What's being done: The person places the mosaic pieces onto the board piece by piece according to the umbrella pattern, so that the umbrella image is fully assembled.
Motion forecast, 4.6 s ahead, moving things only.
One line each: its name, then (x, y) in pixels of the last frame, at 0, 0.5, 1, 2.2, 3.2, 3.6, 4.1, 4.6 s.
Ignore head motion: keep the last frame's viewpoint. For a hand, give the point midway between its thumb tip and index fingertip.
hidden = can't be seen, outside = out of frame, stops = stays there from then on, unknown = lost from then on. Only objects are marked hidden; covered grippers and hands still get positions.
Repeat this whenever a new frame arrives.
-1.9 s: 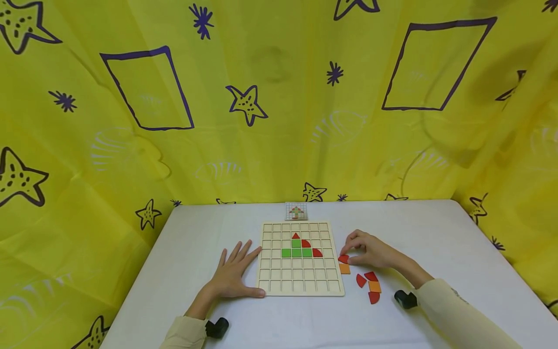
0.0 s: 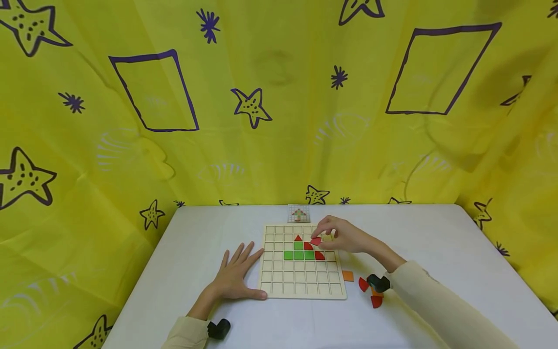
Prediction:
red quarter-circle mosaic piece: (316, 241) (298, 240) (288, 243) stops
right hand: (319, 245) (302, 244) (290, 246) (291, 248) (296, 237) (316, 242) (347, 257) (360, 272)

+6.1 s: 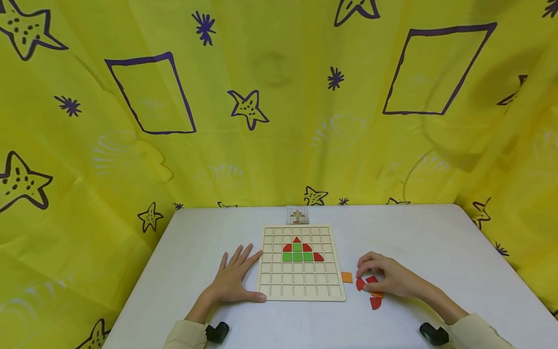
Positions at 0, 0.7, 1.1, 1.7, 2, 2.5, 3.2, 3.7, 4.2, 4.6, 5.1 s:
red quarter-circle mosaic piece: (360, 284) (351, 267) (336, 254) (304, 247) (287, 249) (277, 251) (277, 257) stops
right hand: (364, 285) (357, 269) (342, 257) (309, 249) (293, 251) (281, 253) (281, 259) (282, 259) (282, 259) (281, 259) (282, 253)

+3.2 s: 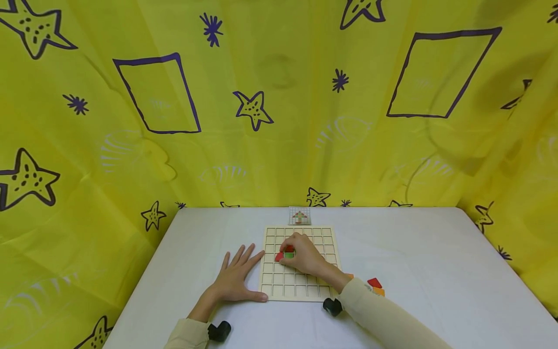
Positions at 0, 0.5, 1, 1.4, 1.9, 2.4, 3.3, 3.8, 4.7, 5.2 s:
right hand: (283, 259) (284, 259) (284, 260) (283, 259) (285, 253) (313, 257) (355, 273) (357, 283) (357, 281) (354, 272)

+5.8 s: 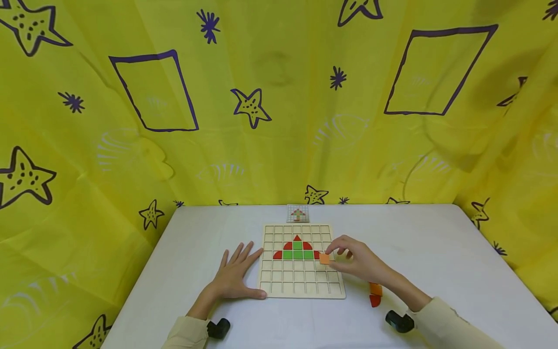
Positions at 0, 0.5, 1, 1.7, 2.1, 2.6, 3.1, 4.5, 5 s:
orange square mosaic piece: (325, 259) (304, 261) (298, 263) stops
right hand: (332, 262) (310, 264) (304, 265) (306, 266) (306, 266) (305, 265) (311, 267) (384, 291) (383, 292)

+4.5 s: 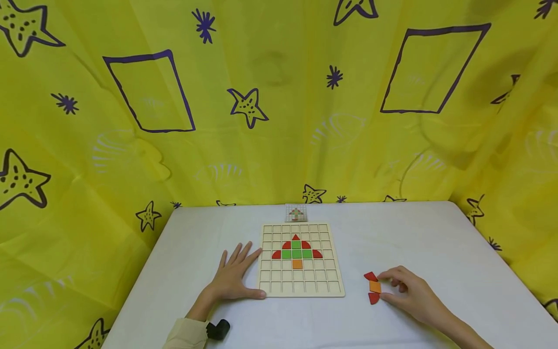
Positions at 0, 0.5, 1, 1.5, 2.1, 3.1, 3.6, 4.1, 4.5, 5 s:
orange square mosaic piece: (375, 287) (375, 286) (375, 286) (376, 283) (366, 263) (315, 261) (301, 265) (298, 271) stops
right hand: (382, 288) (381, 289) (382, 290) (383, 284) (374, 266) (322, 263) (309, 268) (304, 274) stops

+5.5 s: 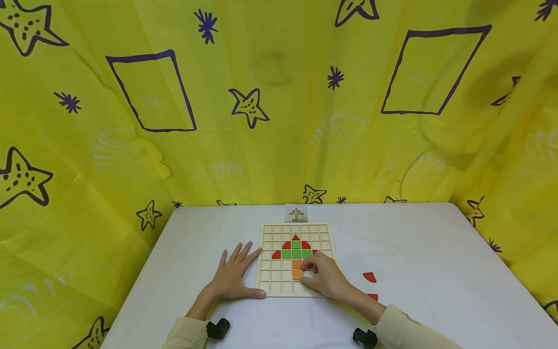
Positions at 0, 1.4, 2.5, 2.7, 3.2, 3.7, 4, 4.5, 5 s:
red quarter-circle mosaic piece: (372, 297) (372, 297) (373, 298) (372, 297) (372, 297) (359, 286) (343, 278) (322, 275) (302, 281)
right hand: (304, 277) (337, 273) (375, 301) (375, 301) (373, 300) (360, 289) (344, 281) (323, 279) (303, 285)

